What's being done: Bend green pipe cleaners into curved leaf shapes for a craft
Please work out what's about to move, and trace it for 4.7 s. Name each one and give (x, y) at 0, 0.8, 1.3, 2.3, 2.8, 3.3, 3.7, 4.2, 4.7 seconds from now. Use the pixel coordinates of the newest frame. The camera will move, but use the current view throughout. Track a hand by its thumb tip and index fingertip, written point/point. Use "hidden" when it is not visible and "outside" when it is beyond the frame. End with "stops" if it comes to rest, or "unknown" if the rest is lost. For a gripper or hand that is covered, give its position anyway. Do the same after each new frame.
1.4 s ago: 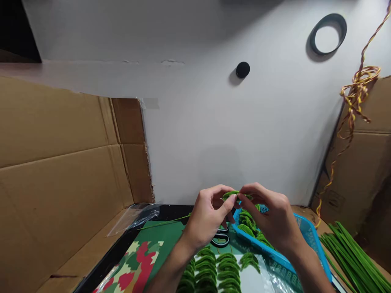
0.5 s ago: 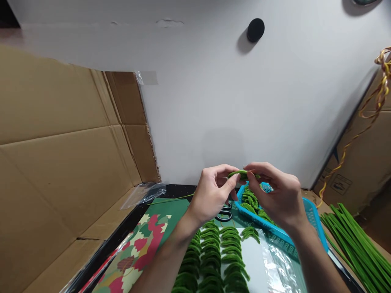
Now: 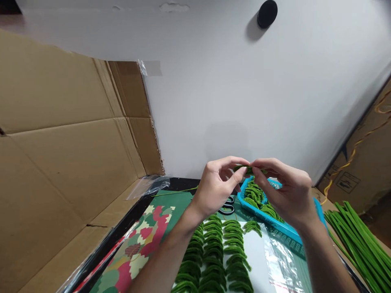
green pipe cleaner leaf: (247, 169) (251, 174) (248, 171) (250, 213) (257, 234) stops
left hand: (251, 170)/(252, 166) (252, 174)/(254, 172) (248, 174)/(249, 171) (247, 178)/(246, 180) (245, 177)/(244, 186) (245, 177)/(244, 187) (240, 176)/(241, 181) (231, 166)/(228, 170) (225, 162)/(222, 166)
right hand: (255, 172)/(252, 169) (255, 176)/(253, 177) (255, 175)/(252, 170) (258, 213)/(262, 221) (265, 236)/(264, 241) (262, 234)/(261, 234) (265, 223)/(281, 247) (335, 211)/(339, 237) (366, 238)/(362, 236)

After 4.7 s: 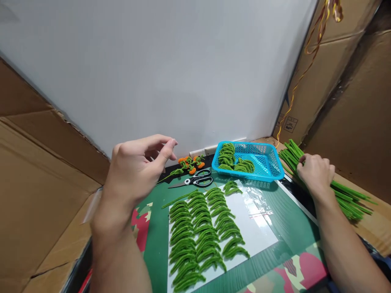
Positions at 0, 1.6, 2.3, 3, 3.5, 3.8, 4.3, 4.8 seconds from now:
long green pipe cleaner: hidden (289, 106) (221, 146) (222, 126) (216, 133) (217, 131) (225, 124) (221, 123)
left hand: (178, 143)/(178, 149) (183, 155)/(187, 163) (196, 152)/(189, 127) (199, 150)/(202, 161) (218, 149)/(224, 161) (221, 151)/(229, 150) (221, 151)/(229, 157) (220, 149)/(234, 147)
right hand: (301, 162)/(299, 162) (289, 102)/(281, 104) (232, 161)/(245, 165) (246, 116)/(244, 132) (222, 153)/(215, 154) (219, 143)/(215, 149) (229, 125)/(227, 136) (225, 125)/(222, 139)

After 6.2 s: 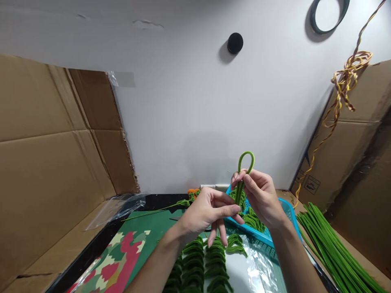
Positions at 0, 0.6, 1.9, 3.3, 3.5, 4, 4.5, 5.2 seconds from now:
long green pipe cleaner: (244, 169) (249, 172) (248, 174) (248, 178) (248, 182) (253, 184) stops
left hand: (242, 209)/(238, 216) (228, 189)/(227, 204) (231, 186)/(223, 197) (240, 191)/(232, 200) (241, 193)/(234, 203) (250, 199)/(241, 209) (242, 193)/(236, 203) (245, 195)/(237, 205)
right hand: (243, 175)/(237, 181) (247, 175)/(247, 173) (257, 172)/(254, 171) (263, 164)/(261, 166) (267, 164)/(266, 167) (263, 162)/(264, 164) unknown

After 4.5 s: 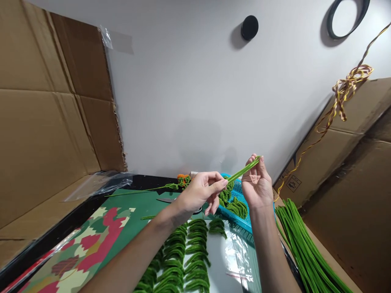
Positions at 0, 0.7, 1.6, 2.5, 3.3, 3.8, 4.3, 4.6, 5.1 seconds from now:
long green pipe cleaner: (243, 171) (242, 173) (239, 168) (228, 169) (221, 168) (227, 176) (225, 179) (220, 184) (240, 168)
left hand: (232, 180)/(224, 189) (234, 182)/(225, 191) (222, 172)/(213, 183) (212, 162)/(207, 171) (204, 158)/(199, 169) (209, 163)/(202, 171) (209, 165)/(205, 171) (217, 174)/(212, 178) (220, 171)/(229, 176)

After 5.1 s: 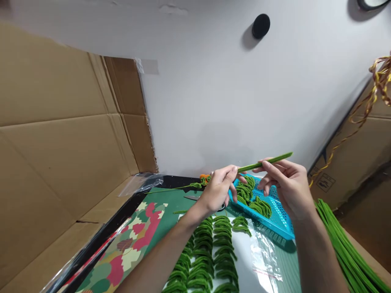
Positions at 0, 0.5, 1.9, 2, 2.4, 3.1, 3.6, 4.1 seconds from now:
long green pipe cleaner: (260, 164) (245, 169) (239, 169) (239, 169) (240, 168) (237, 169) stops
left hand: (240, 167)/(249, 172) (238, 165)/(244, 169) (233, 162)/(231, 176) (233, 162)/(230, 176) (235, 163)/(231, 174) (239, 169)/(234, 175) (239, 169)/(234, 173) (236, 168)/(230, 173)
right hand: (261, 165)/(258, 166) (249, 170)/(246, 172) (254, 173)/(250, 173) (254, 172)/(251, 173) (251, 170)/(251, 177) (238, 174)/(236, 183) (240, 174)/(238, 180) (243, 173)/(240, 176)

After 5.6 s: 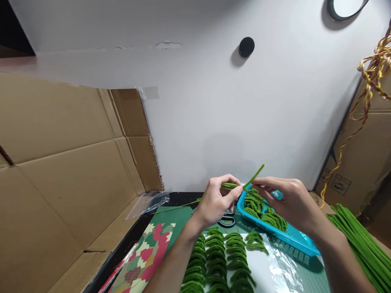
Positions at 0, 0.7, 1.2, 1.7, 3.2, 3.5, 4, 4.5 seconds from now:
left hand: (246, 187)/(242, 192) (250, 190)/(246, 193) (245, 185)/(241, 191) (246, 185)/(242, 189) (243, 193)/(248, 197) (241, 181)/(236, 186) (242, 182)/(238, 187) (244, 184)/(240, 191)
right hand: (255, 189)/(249, 188) (253, 195)/(247, 193) (249, 191)/(246, 187) (250, 190)/(243, 188) (244, 186)/(250, 201) (249, 185)/(243, 178) (247, 187)/(240, 184) (247, 183)/(242, 190)

